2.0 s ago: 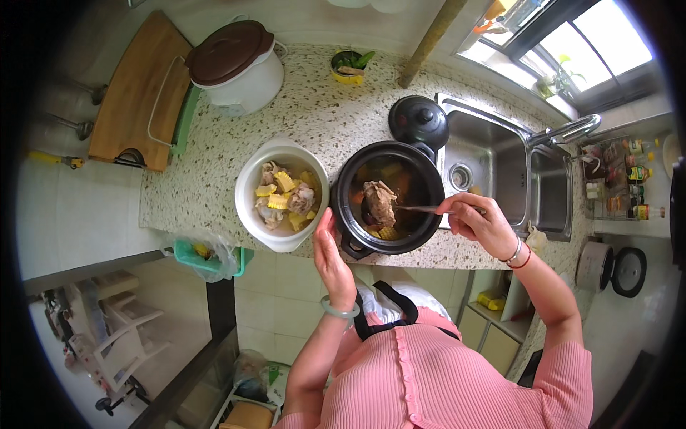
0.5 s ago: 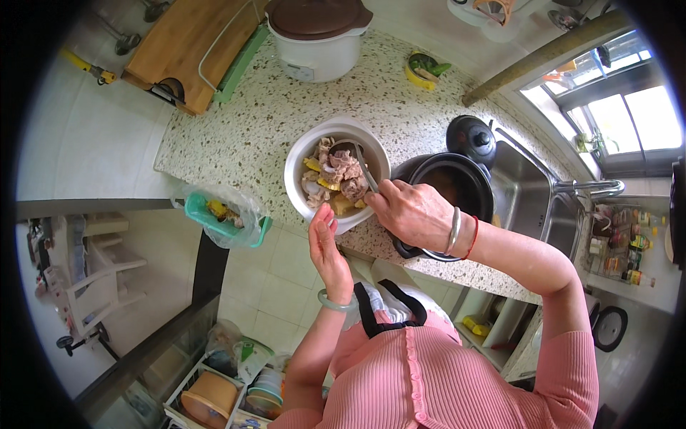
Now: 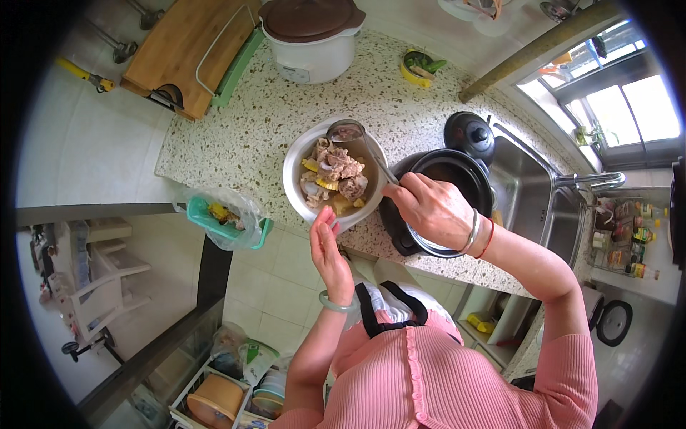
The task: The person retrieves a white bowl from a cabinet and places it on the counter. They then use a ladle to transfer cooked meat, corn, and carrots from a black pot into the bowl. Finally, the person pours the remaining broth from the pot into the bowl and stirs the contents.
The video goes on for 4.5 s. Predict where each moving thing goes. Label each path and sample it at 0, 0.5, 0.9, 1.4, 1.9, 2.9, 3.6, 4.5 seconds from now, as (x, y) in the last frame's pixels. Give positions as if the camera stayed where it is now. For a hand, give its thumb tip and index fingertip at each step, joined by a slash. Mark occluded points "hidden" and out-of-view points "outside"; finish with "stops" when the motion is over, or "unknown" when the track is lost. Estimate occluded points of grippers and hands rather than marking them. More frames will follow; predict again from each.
metal ladle: (368, 144) (383, 156) (368, 159) (391, 160) (376, 166) (456, 216) (455, 227) (468, 212)
large meat chunk: (339, 162) (346, 164) (346, 162) (360, 166) stops
right hand: (404, 209)/(395, 190) (407, 210)/(404, 198) (389, 196)/(382, 187) (412, 212)/(407, 201) (390, 211)/(386, 201) (472, 247)/(471, 240) (479, 227)/(469, 233) (514, 206)/(500, 216)

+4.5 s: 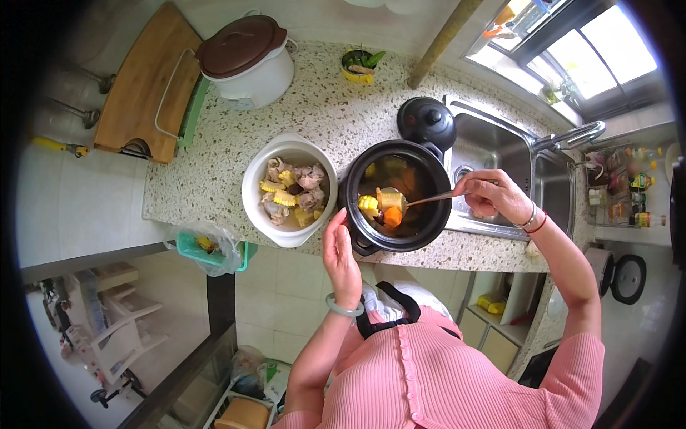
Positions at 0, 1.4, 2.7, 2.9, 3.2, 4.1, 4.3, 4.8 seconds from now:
metal ladle: (420, 201) (300, 203) (418, 190) (411, 197) (409, 211) (405, 219) (412, 209) (406, 184)
carrot chunk: (392, 216) (298, 213) stops
corn cob piece: (391, 198) (288, 192) (296, 195) stops
carrot chunk: hidden hidden hidden hidden hidden (379, 218) (386, 207) (379, 182)
corn cob piece: hidden hidden hidden hidden hidden (369, 219) (374, 207) (366, 183)
left hand: (340, 228)/(343, 211) (273, 252)/(275, 235) (331, 233)/(329, 218) (342, 235)/(337, 221) (345, 238)/(338, 223) (339, 233)/(338, 217) (335, 231)/(337, 211) (325, 221)/(328, 197)
right hand: (469, 184)/(457, 197) (333, 224)/(326, 219) (437, 227)/(433, 219) (421, 224)/(418, 216) (423, 234)/(420, 229) (450, 208)/(438, 221) (463, 198)/(451, 211) (476, 157)/(459, 174)

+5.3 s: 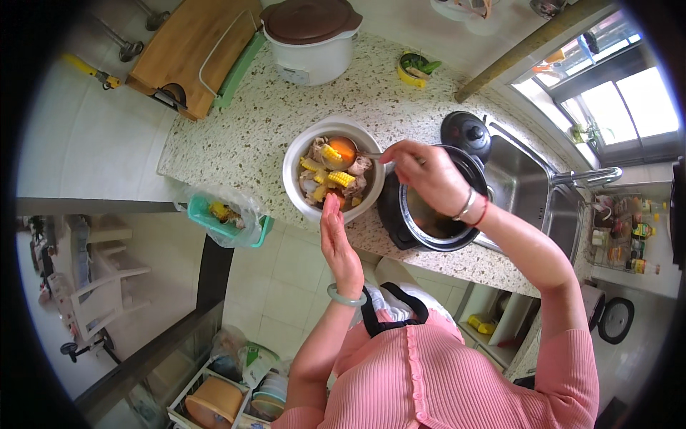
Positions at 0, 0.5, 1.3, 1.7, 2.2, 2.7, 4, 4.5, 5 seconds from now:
metal ladle: (364, 154) (339, 151) (456, 194) (435, 200) (447, 224) (451, 218) (468, 203) (411, 174) (337, 186)
carrot chunk: (342, 149) (323, 156) stops
corn cob piece: (330, 154) (314, 164) (317, 163) (317, 163) (317, 163) (317, 163) (317, 163) (317, 163) hidden
corn cob piece: hidden hidden hidden hidden hidden (421, 205) (437, 197) (375, 171) (316, 184)
corn cob piece: hidden hidden hidden hidden hidden hidden (420, 187) (352, 159) (298, 187)
left hand: (329, 218)/(330, 196) (334, 217)/(333, 196) (391, 223)/(376, 202) (390, 231)/(377, 207) (389, 230)/(376, 208) (389, 230)/(375, 208) (385, 215)/(385, 197) (345, 217)/(340, 197) (314, 228)/(310, 212)
right hand: (398, 159)/(387, 164) (382, 208)/(373, 195) (459, 219)/(459, 213) (441, 228)/(442, 224) (466, 248)/(460, 240) (470, 247)/(463, 237) (522, 199)/(506, 207) (473, 158)/(454, 169) (367, 205)/(360, 196)

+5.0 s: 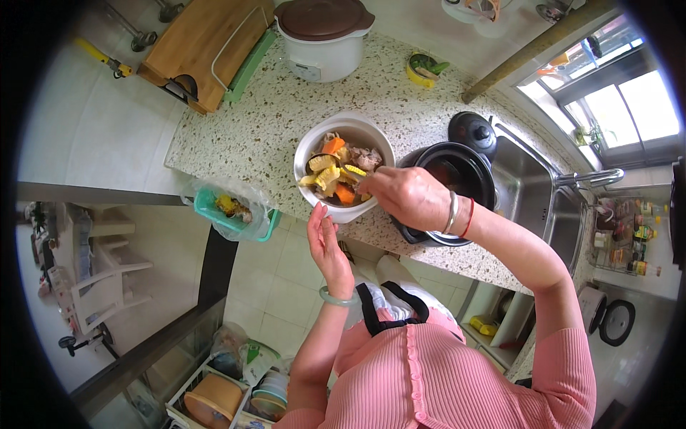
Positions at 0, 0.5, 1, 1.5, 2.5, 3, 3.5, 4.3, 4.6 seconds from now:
metal ladle: (349, 178) (355, 154) (476, 176) (457, 190) (463, 215) (445, 212) (462, 202) (438, 161) (393, 146)
corn cob piece: (327, 177) (331, 192) stops
corn cob piece: (309, 180) (313, 157) stops
carrot chunk: hidden hidden hidden hidden hidden (412, 211) (429, 204) (401, 164) (362, 152)
corn cob piece: hidden hidden hidden hidden hidden hidden (419, 195) (386, 153) (346, 146)
left hand: (324, 220)/(320, 205) (331, 215)/(326, 200) (387, 212)/(376, 195) (403, 216)/(387, 196) (406, 218)/(388, 198) (407, 218)/(389, 198) (401, 212)/(392, 195) (358, 194)/(361, 175) (342, 200)/(346, 181)
right hand: (379, 197)/(372, 189) (397, 205)/(388, 193) (526, 219)/(516, 213) (467, 218)/(461, 204) (486, 229)/(481, 229) (476, 208)/(465, 216) (508, 199)/(494, 207) (502, 142)/(484, 154) (433, 141)/(419, 149)

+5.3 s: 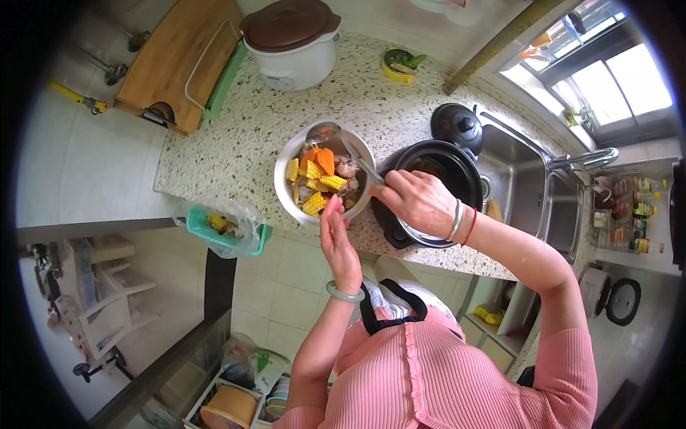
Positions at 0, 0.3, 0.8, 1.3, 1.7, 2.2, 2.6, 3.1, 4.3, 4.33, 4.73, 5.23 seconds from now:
metal ladle: (348, 147) (398, 140) (446, 181) (446, 184) (468, 191) (448, 217) (436, 213) (459, 198) (362, 156) (361, 157) (342, 153) (327, 143)
carrot chunk: hidden hidden hidden hidden hidden (412, 214) (415, 198) (411, 194) (329, 160) (329, 159) (331, 154) (326, 160)
left hand: (333, 213)/(336, 197) (359, 211)/(356, 195) (384, 215)/(373, 196) (383, 219)/(372, 201) (393, 218)/(381, 200) (394, 218)/(381, 200) (392, 218)/(377, 200) (377, 213)/(376, 197) (344, 220)/(343, 203) (344, 220)/(343, 203) (343, 219)/(342, 203) (345, 223)/(345, 209)
right hand: (392, 201)/(382, 190) (470, 158)/(451, 160) (469, 229)/(458, 214) (464, 207)/(448, 192) (480, 216)/(468, 197) (465, 225)/(457, 224) (462, 206)/(450, 214) (497, 190)/(480, 198) (388, 180)/(378, 168) (386, 187)/(374, 172) (379, 206)/(371, 191) (387, 164)/(356, 151)

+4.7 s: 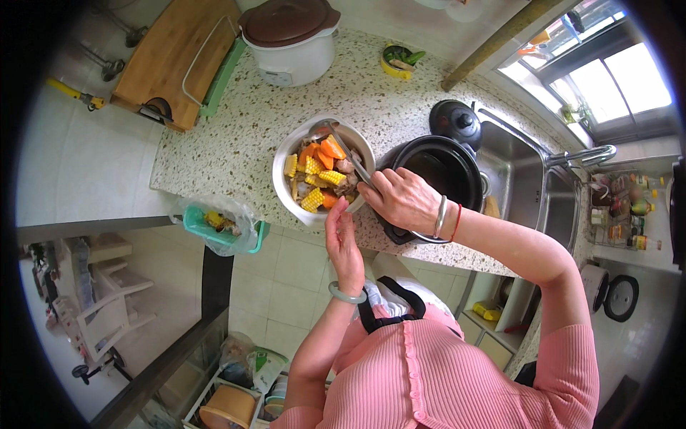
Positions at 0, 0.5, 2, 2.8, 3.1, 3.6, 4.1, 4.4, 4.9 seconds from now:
metal ladle: (343, 147) (329, 137) (329, 137) (334, 135) stops
black clay pot: (432, 190) (432, 190) (429, 190) (425, 191) (433, 204) (441, 216) (435, 221) (431, 221) (425, 214)
left hand: (343, 215)/(343, 199) (346, 219)/(345, 204) (377, 227)/(381, 222) (377, 225)/(388, 237) (373, 227)/(385, 241) (374, 240)/(390, 253) (362, 228)/(376, 256) (355, 228)/(364, 258) (351, 221)/(355, 247)
right hand: (380, 202)/(372, 187) (388, 159)/(358, 145) (377, 144)/(373, 138) (459, 145)/(462, 160) (478, 164)/(482, 178) (489, 174)/(493, 180) (487, 163)/(484, 168) (472, 151)/(474, 155) (454, 137)/(464, 143)

